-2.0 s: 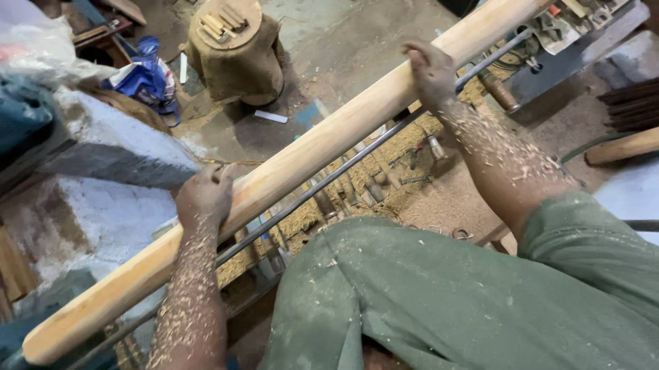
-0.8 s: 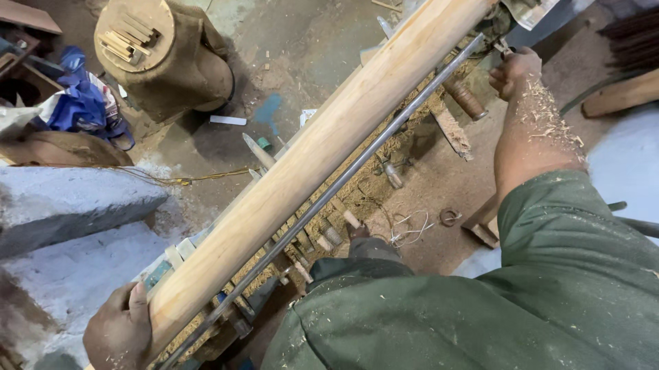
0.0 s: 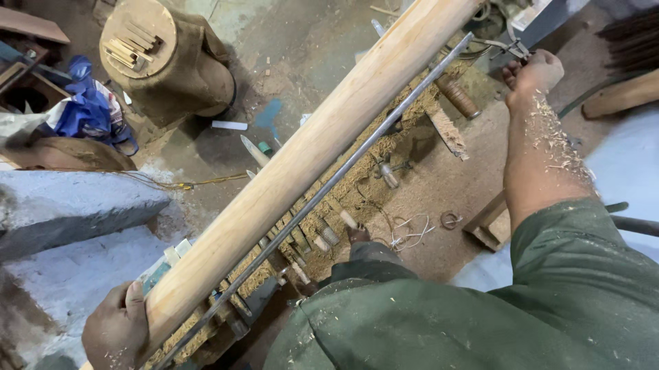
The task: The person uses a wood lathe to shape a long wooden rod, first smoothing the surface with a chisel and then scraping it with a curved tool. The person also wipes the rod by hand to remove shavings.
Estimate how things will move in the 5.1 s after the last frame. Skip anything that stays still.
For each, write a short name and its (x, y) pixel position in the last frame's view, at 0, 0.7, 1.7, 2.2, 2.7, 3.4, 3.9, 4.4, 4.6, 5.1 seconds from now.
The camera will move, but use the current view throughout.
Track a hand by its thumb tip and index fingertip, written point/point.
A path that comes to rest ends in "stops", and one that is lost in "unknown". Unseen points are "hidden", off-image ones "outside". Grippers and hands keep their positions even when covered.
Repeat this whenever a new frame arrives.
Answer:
metal spring calipers: (501, 44) (509, 95) (280, 232) (225, 280) (223, 271) stops
long wooden rod: (304, 159) (284, 171) (220, 258) stops
left hand: (137, 284)/(133, 285) (151, 269)/(146, 266) (253, 295)/(179, 258) (258, 308)/(156, 293) (249, 309)/(140, 310) (250, 304)/(147, 315) (249, 302)/(148, 320) (249, 301)/(151, 315) (251, 304)/(151, 320) (248, 304)/(148, 325)
right hand: (542, 44)/(538, 42) (519, 56)/(518, 48) (307, 210)/(310, 190) (249, 259)/(242, 230) (245, 270)/(257, 260) (245, 272)/(257, 259) (244, 273)/(256, 260) (245, 270)/(260, 262) (247, 274)/(262, 256) (244, 270)/(254, 262)

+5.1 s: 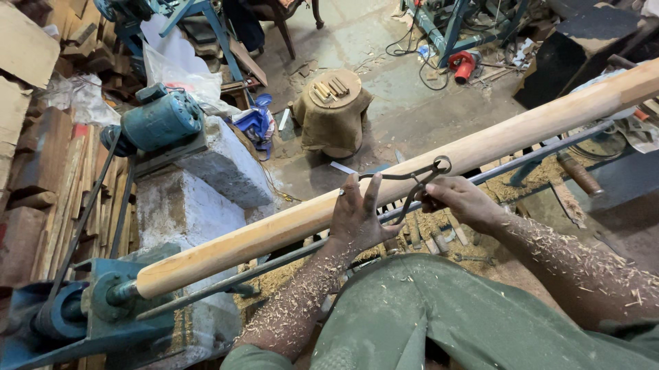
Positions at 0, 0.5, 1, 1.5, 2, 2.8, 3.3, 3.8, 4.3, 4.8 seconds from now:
metal spring calipers: (410, 184) (410, 183) (411, 184) (412, 182) (415, 185) (429, 171) (420, 162) (409, 146) (404, 149) (384, 197)
left hand: (398, 229)/(376, 175) (399, 229)/(377, 175) (400, 229)/(381, 179) (399, 229)/(385, 179) (403, 236)/(388, 182) (359, 218)/(331, 194) (362, 217)/(332, 195) (355, 212)/(332, 193) (354, 210)/(329, 195) (370, 199)/(365, 184)
right hand: (424, 189)/(419, 198) (423, 197)/(426, 197) (422, 199)/(423, 197) (422, 196)/(423, 193) (439, 177)/(435, 163) (443, 159)/(446, 147) (423, 149)/(428, 133) (410, 123)/(415, 107) (401, 130)/(404, 112) (389, 182)/(386, 167)

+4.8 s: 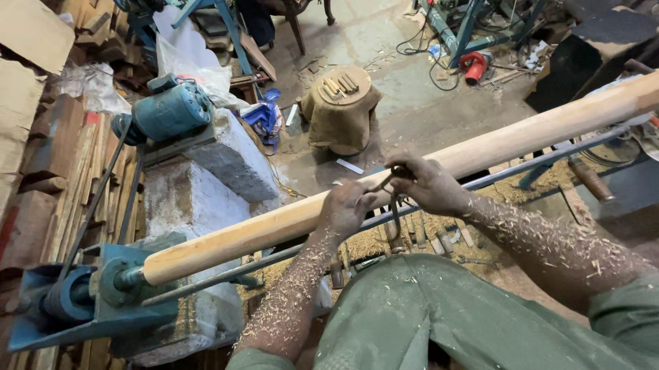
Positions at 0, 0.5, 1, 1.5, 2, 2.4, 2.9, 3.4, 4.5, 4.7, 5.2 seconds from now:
metal spring calipers: (389, 195) (400, 213) (408, 219) (410, 220) (406, 220) (417, 191) (430, 169) (421, 168) (424, 223) (421, 223) (417, 221)
left hand: (374, 196)/(370, 182) (386, 208)/(387, 208) (394, 210)/(393, 210) (394, 218)/(391, 217) (389, 213)/(385, 211) (373, 197)/(366, 167) (353, 214)/(332, 188) (354, 214)/(333, 189) (413, 229)/(401, 208) (412, 229)/(400, 208) (407, 225)/(396, 206)
right hand: (395, 179)/(392, 164) (417, 210)/(421, 224) (433, 203)/(430, 218) (443, 204)/(432, 224) (432, 202)/(422, 186) (444, 182)/(444, 175) (440, 162)/(445, 151) (429, 156)/(433, 144) (437, 229)/(437, 193) (441, 232)/(435, 192) (437, 225)/(430, 189)

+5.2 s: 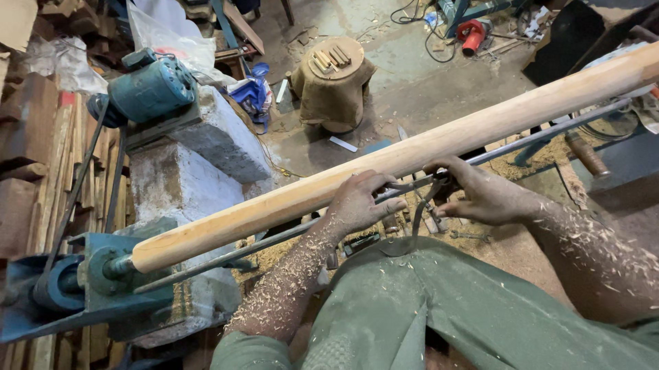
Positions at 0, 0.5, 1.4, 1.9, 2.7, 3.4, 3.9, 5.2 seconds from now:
metal spring calipers: (415, 200) (429, 145) (424, 146) (422, 142) (422, 201) (427, 149) (420, 147) (426, 205)
left hand: (404, 205)/(393, 185) (337, 179)/(317, 160) (343, 186)/(320, 184) (338, 180)/(318, 173) (396, 185)/(393, 185) (326, 165)/(319, 159) (333, 174)/(313, 187) (377, 174)/(400, 187)
right hand: (435, 204)/(428, 168) (447, 138)/(452, 128) (428, 134)/(431, 120) (430, 133)/(433, 118) (441, 212)/(444, 173) (448, 141)/(454, 128) (428, 137)/(431, 124) (446, 216)/(451, 177)

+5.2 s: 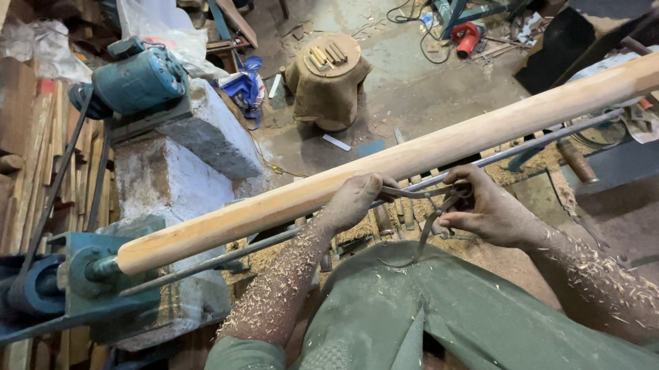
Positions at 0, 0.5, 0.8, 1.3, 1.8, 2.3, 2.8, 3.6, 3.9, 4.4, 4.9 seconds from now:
metal spring calipers: (422, 210) (418, 183) (422, 153) (415, 149) (415, 145) (413, 144) (407, 143) (407, 134) (399, 195) (413, 204) (407, 177)
left hand: (374, 177)/(396, 190) (351, 157)/(364, 154) (317, 169)/(305, 180) (329, 173)/(308, 186) (331, 174)/(307, 187) (334, 190)/(306, 185) (333, 187)/(306, 183) (333, 187)/(307, 179) (334, 168)/(350, 163) (365, 183)/(381, 191) (343, 160)/(349, 154)
right hand: (442, 221)/(448, 182) (452, 170)/(452, 161) (440, 143)/(447, 134) (423, 138)/(430, 126) (417, 128)/(426, 119) (416, 128)/(422, 117) (408, 122)/(414, 114) (414, 117)/(418, 110) (420, 178)/(417, 170) (428, 210)/(428, 174) (433, 157)/(433, 152)

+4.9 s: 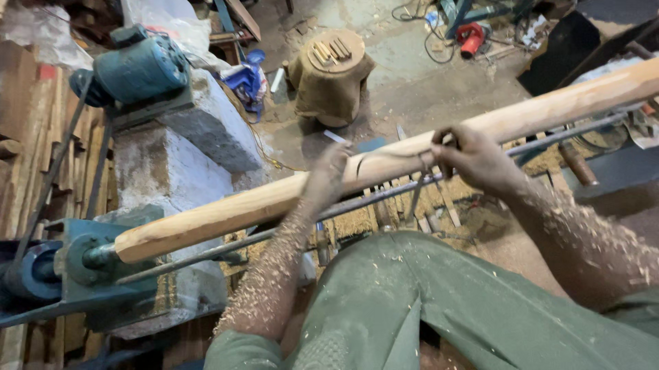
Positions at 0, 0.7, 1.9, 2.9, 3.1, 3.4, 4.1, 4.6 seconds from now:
metal spring calipers: (408, 172) (415, 140) (416, 201) (414, 193) (411, 159) (420, 137) (416, 136) (411, 184)
left hand: (344, 153)/(350, 147) (332, 172)/(306, 181) (375, 174)/(390, 188) (361, 169)/(381, 178) (326, 148)/(335, 147) (315, 169)/(293, 180) (320, 169)/(296, 181) (350, 154)/(365, 161)
right hand: (435, 151)/(435, 147) (422, 123)/(428, 114) (437, 208)/(435, 175) (436, 182)/(430, 164) (442, 143)/(443, 136) (433, 121)/(441, 113) (426, 119)/(432, 107) (423, 162)/(419, 150)

